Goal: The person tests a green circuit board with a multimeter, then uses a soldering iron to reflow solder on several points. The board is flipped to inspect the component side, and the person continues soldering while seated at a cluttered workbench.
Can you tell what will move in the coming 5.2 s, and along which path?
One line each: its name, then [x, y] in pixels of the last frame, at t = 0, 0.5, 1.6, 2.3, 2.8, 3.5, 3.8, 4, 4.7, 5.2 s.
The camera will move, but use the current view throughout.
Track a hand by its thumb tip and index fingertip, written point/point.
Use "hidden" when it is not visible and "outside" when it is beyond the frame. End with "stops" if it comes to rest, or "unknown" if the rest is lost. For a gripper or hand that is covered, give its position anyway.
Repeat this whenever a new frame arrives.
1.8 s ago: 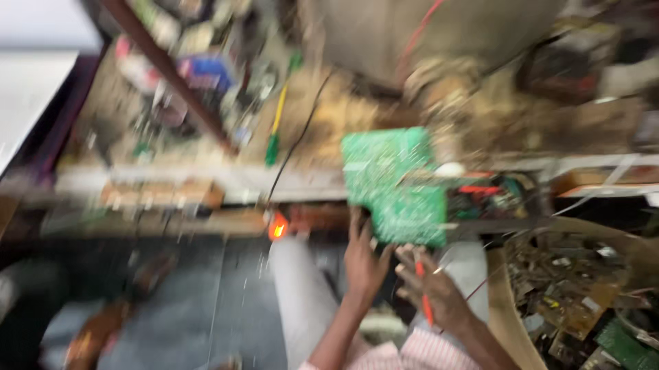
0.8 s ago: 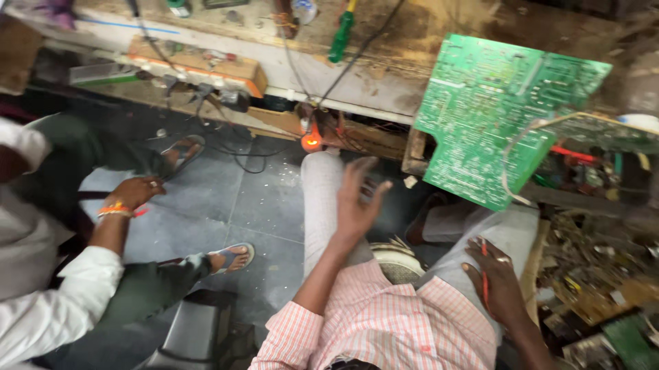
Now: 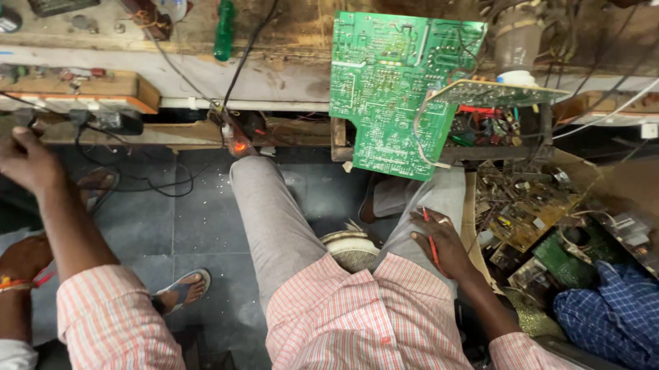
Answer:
red multimeter probe: [431, 242] [475, 244] [587, 212] outside outside outside outside outside [562, 127] [500, 246]
black multimeter probe: hidden hidden hidden hidden hidden hidden hidden hidden [345, 224] [427, 223]
left hand: [7, 107]/[24, 104] [27, 112]/[49, 106] [247, 210]/[241, 199] [312, 233]/[310, 222] [321, 235]/[321, 224] [328, 235]/[330, 220] [328, 236]/[325, 224] [339, 240]/[336, 226] [358, 224]/[356, 205] [425, 244]/[426, 208]
right hand: [412, 237]/[411, 219] [456, 237]/[450, 219] [568, 196]/[569, 180] outside outside outside outside outside [524, 145]/[513, 127] [480, 260]/[454, 249]

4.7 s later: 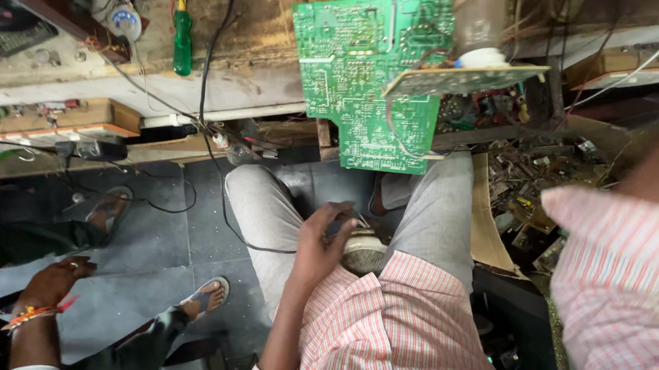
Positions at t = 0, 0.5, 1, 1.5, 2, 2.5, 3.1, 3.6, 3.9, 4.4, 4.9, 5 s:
red multimeter probe: [570, 99] [507, 236] [511, 148] [440, 164] [446, 153] [498, 143] [480, 133] [448, 149] [441, 151] [435, 155] stops
black multimeter probe: [342, 224] [425, 219] [345, 203] [349, 166] [358, 167] [356, 168] [354, 166] [359, 170] [361, 165] stops
left hand: [355, 223]/[352, 203] [425, 240]/[423, 202] [356, 179]/[349, 172] [363, 151]/[357, 130] [375, 151]/[369, 137] [374, 153]/[368, 138] [371, 152]/[366, 138] [376, 155]/[375, 137] [378, 152]/[378, 133] stops
right hand: [524, 126]/[508, 108] [486, 252]/[457, 242] [482, 138]/[506, 101] [421, 149]/[425, 132] [427, 142]/[427, 120] [479, 129]/[482, 107] [446, 115]/[450, 92] [418, 134]/[414, 120] [412, 139]/[409, 125] [408, 146]/[404, 132] stops

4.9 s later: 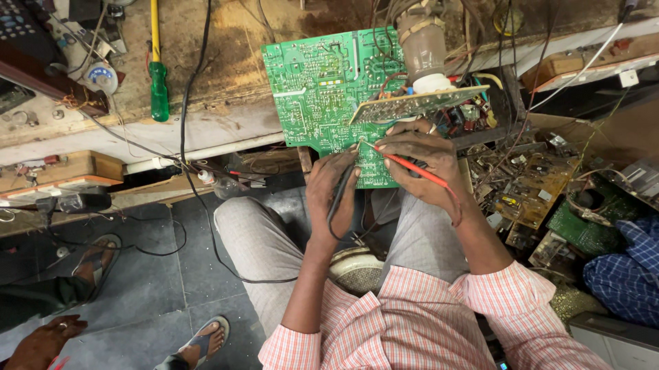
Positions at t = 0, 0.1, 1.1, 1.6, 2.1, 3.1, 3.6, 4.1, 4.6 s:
red multimeter probe: [412, 168] [412, 167] [413, 169] [413, 170] [412, 166] [408, 168] [450, 177] [423, 151] [420, 148]
black multimeter probe: [343, 185] [342, 186] [339, 189] [340, 185] [342, 184] [339, 187] [319, 197] [320, 197] [320, 192]
left hand: [358, 171]/[355, 152] [358, 171]/[355, 152] [355, 173]/[353, 155] [354, 173]/[351, 158] [354, 175]/[350, 159] [356, 175]/[352, 160] [334, 175]/[321, 160] stops
right hand: [386, 162]/[380, 149] [385, 162]/[380, 149] [385, 160]/[380, 149] [383, 162]/[378, 149] [385, 160]/[382, 149] [383, 160]/[378, 149] [435, 160]/[426, 144] [391, 156]/[391, 116] [388, 149]/[380, 119]

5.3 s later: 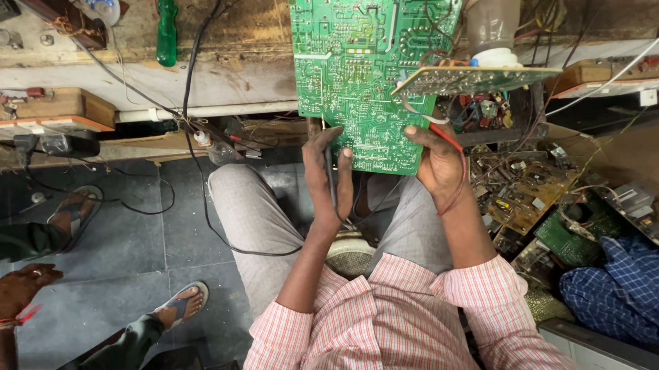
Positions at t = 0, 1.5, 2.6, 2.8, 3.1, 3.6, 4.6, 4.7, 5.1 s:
red multimeter probe: [443, 135] [458, 123] [424, 138] [420, 137] [415, 139] [412, 139] [400, 148] stops
black multimeter probe: [331, 170] [338, 167] [347, 147] [350, 147] [351, 145] [350, 144] [342, 147] stops
large green circuit board: [367, 82] [367, 73] [364, 66] stops
left hand: [345, 151]/[335, 131] [353, 152]/[346, 127] [361, 136]/[354, 111] [365, 129]/[361, 109] [365, 128]/[364, 108] [365, 127]/[363, 106] [356, 128]/[353, 113] stops
right hand: [409, 135]/[404, 99] [420, 118]/[430, 76] [399, 119]/[400, 103] [395, 115]/[392, 102] [390, 117]/[388, 104] [387, 117]/[387, 101] [384, 127]/[381, 110] [383, 125]/[381, 109] [377, 132]/[381, 115]

